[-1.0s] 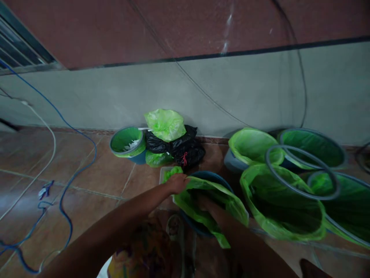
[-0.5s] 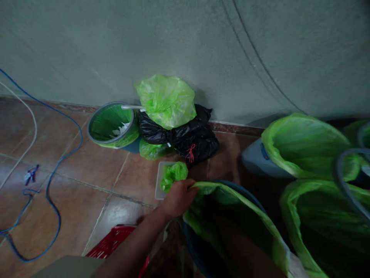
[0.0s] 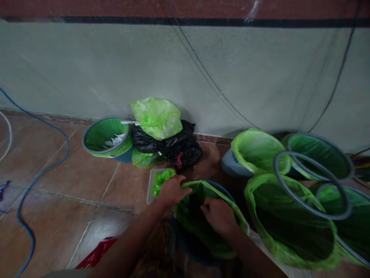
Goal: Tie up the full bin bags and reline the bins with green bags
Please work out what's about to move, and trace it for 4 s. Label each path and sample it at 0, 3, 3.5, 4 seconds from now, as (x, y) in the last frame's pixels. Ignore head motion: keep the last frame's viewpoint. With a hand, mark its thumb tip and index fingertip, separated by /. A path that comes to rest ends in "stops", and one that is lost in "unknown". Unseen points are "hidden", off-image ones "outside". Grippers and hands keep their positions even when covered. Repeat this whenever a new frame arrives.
left hand: (190, 189)/(186, 180) (177, 208)/(178, 203) (175, 204)/(175, 200) (183, 231)/(182, 230)

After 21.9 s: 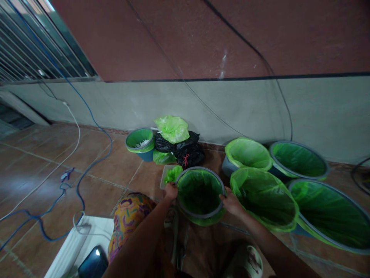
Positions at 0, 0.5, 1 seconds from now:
right hand: (220, 195)/(220, 187) (224, 199)/(223, 191) (225, 202)/(224, 194)

